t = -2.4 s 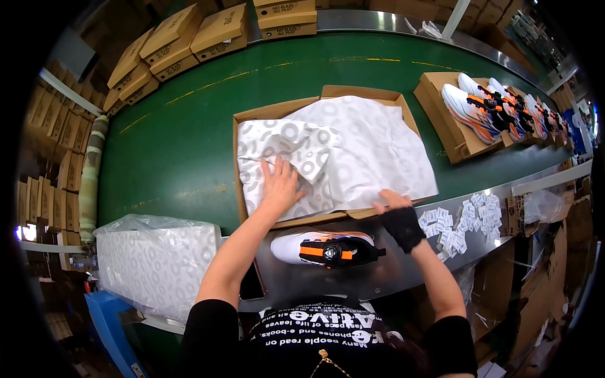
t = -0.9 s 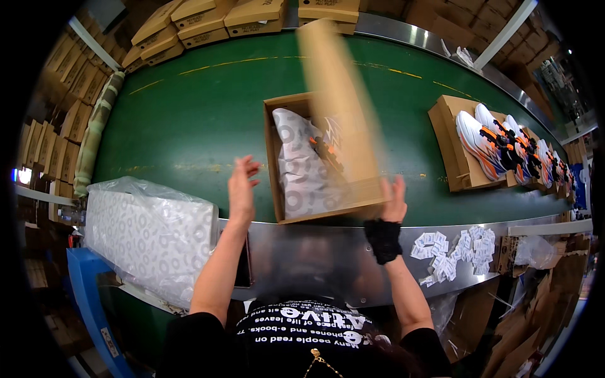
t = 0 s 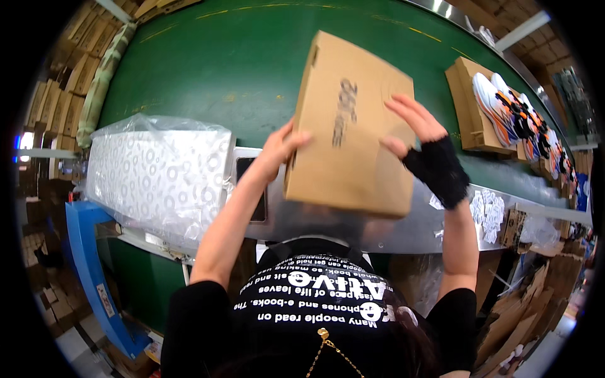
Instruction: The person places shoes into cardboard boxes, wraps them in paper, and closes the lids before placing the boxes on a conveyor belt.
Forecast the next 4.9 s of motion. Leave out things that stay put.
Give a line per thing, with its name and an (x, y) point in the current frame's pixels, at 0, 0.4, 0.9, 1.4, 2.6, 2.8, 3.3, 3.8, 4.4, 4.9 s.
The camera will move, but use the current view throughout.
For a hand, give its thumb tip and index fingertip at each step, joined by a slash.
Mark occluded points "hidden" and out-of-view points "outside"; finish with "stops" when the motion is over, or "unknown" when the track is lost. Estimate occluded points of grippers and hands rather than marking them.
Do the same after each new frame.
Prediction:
brown 361 kids shoebox: (352, 128) (360, 196) (215, 178) hidden (131, 308) stops
brown 361 kids shoebox: (470, 109) (470, 109) (470, 109) (462, 112) (425, 108) (425, 108) (406, 88) (408, 110) (397, 99) (386, 100)
white and orange sneaker: (493, 109) (493, 109) (493, 109) (493, 109) (340, 202) (326, 225) stops
white and orange sneaker: (508, 100) (508, 100) (508, 100) (508, 100) (358, 159) (345, 183) stops
left hand: (307, 135)/(305, 124) (299, 196)/(307, 188) (165, 224)/(183, 208) (152, 237)/(157, 234) (259, 180)/(247, 165) (328, 192)/(322, 166) (346, 134)/(341, 113) (326, 144)/(314, 145) (182, 189)/(172, 189) (170, 188)/(167, 189)
right hand: (387, 144)/(390, 104) (330, 104)/(350, 111) (440, 112)/(442, 113) (447, 124)/(440, 133) (380, 222)/(392, 213) (356, 229)/(366, 214) (381, 136)/(405, 110) (434, 194)/(439, 185) (414, 133)/(411, 124) (401, 196)/(404, 177)

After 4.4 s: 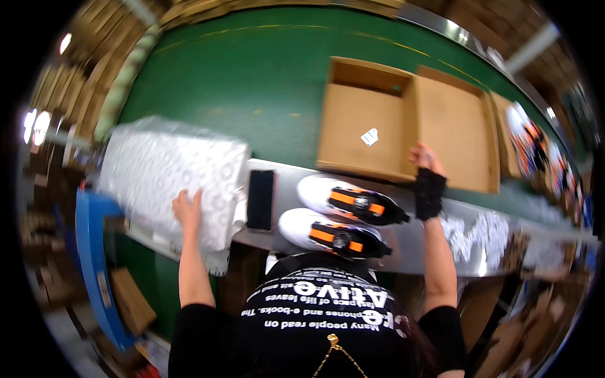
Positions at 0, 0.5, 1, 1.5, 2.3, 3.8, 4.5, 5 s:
brown 361 kids shoebox: (408, 125) (397, 125) (397, 125) (397, 125) (397, 125) (397, 125) (397, 125) (339, 104)
white and orange sneaker: (334, 236) (334, 236) (334, 236) (334, 236) (316, 220) hidden hidden hidden
white and orange sneaker: (352, 200) (352, 200) (352, 200) (352, 200) (352, 200) (350, 188) (346, 121) hidden
patterned white wrapping paper sheet: hidden (181, 181) (254, 121) (388, 113) (404, 123) (373, 116) (373, 116) hidden
left hand: (195, 193)/(185, 193) (184, 192)/(181, 192) (238, 83)/(243, 92) (336, 140)/(330, 123) (279, 119)/(277, 118) (328, 202)/(321, 169) (348, 119)/(345, 125) (292, 112)/(293, 117)
right hand: (422, 158)/(420, 149) (407, 219)/(411, 201) (375, 182)/(390, 142) (506, 166)/(516, 168) (357, 241)/(360, 234) (389, 206)/(392, 182) (388, 200)/(388, 191) (382, 163)/(368, 143)

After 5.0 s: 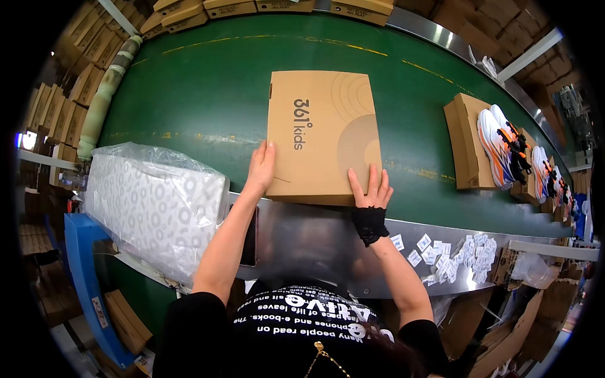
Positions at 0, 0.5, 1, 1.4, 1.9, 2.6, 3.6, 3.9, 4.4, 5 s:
brown 361 kids shoebox: (321, 135) (326, 132) (210, 171) (144, 307) (121, 300) stops
brown 361 kids shoebox: (470, 145) (470, 145) (470, 145) (470, 145) (470, 145) (470, 155) (436, 211) (436, 211) (409, 162) (385, 151)
white and orange sneaker: (495, 148) (495, 148) (495, 148) (495, 148) (495, 148) (495, 148) (403, 167) (329, 224) (315, 266) (315, 266)
white and orange sneaker: (511, 140) (511, 140) (511, 140) (511, 140) (511, 140) (511, 140) (436, 164) (358, 187) (321, 228) (321, 228)
small white desiccant packet: hidden hidden hidden hidden (400, 232) (296, 239) (275, 245) (236, 214) (304, 189) (319, 186)
left hand: (272, 141)/(274, 143) (274, 127)/(288, 133) (149, 200)/(180, 184) (156, 335)/(166, 313) (182, 253)/(194, 245) (313, 236)/(315, 234) (280, 242)/(284, 244) (239, 218)/(245, 214) (312, 193)/(313, 189) (320, 180)/(316, 167)
right hand: (367, 192)/(352, 172) (381, 185)/(366, 154) (369, 207)/(377, 189) (367, 217)/(374, 197) (405, 238)/(408, 230) (450, 182)/(449, 187) (432, 164)/(436, 154) (368, 230)/(377, 224) (383, 213)/(392, 188) (420, 227)/(403, 227)

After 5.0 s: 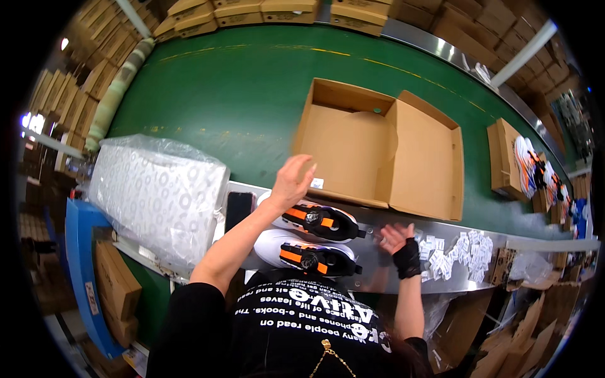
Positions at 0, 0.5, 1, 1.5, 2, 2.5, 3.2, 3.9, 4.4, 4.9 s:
brown 361 kids shoebox: (383, 151) (383, 151) (383, 151) (383, 151) (383, 151) (383, 151) (383, 151) (383, 151) (383, 151) (343, 134)
white and orange sneaker: (307, 256) (307, 256) (307, 256) (307, 256) (307, 256) (291, 225) hidden hidden hidden hidden
white and orange sneaker: (315, 219) (315, 219) (315, 219) (315, 219) (315, 219) (315, 219) (315, 219) (311, 212) (312, 126) (341, 126)
patterned white wrapping paper sheet: hidden (157, 197) (186, 187) (347, 149) (379, 160) (371, 141) (371, 141) (357, 141) stops
left hand: (312, 170)/(309, 159) (184, 209)/(174, 203) (163, 142)/(168, 149) (348, 163)/(343, 132) (259, 132)/(255, 138) (257, 129)/(256, 129) (334, 159)/(331, 142) (297, 226)/(294, 196) (310, 118)/(312, 125) (269, 122)/(282, 128)
right hand: (413, 223)/(396, 224) (403, 234)/(399, 231) (336, 229)/(348, 182) (471, 180)/(481, 183) (453, 236)/(470, 234) (325, 259)/(343, 253) (370, 187)/(385, 172) (342, 225)/(341, 208) (356, 233)/(354, 218) (386, 194)/(394, 171)

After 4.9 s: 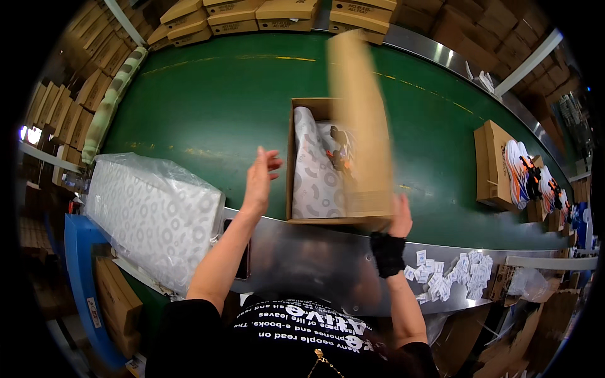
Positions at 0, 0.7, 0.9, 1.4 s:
brown 361 kids shoebox: (340, 156) (336, 164) (346, 152) (346, 177)
left hand: (263, 150)/(276, 153) (286, 167)/(289, 175) (300, 144)/(297, 156) (295, 175)/(295, 176)
right hand: (384, 220)/(393, 198) (374, 225)/(362, 203) (384, 217)/(373, 190) (313, 237)/(319, 209)

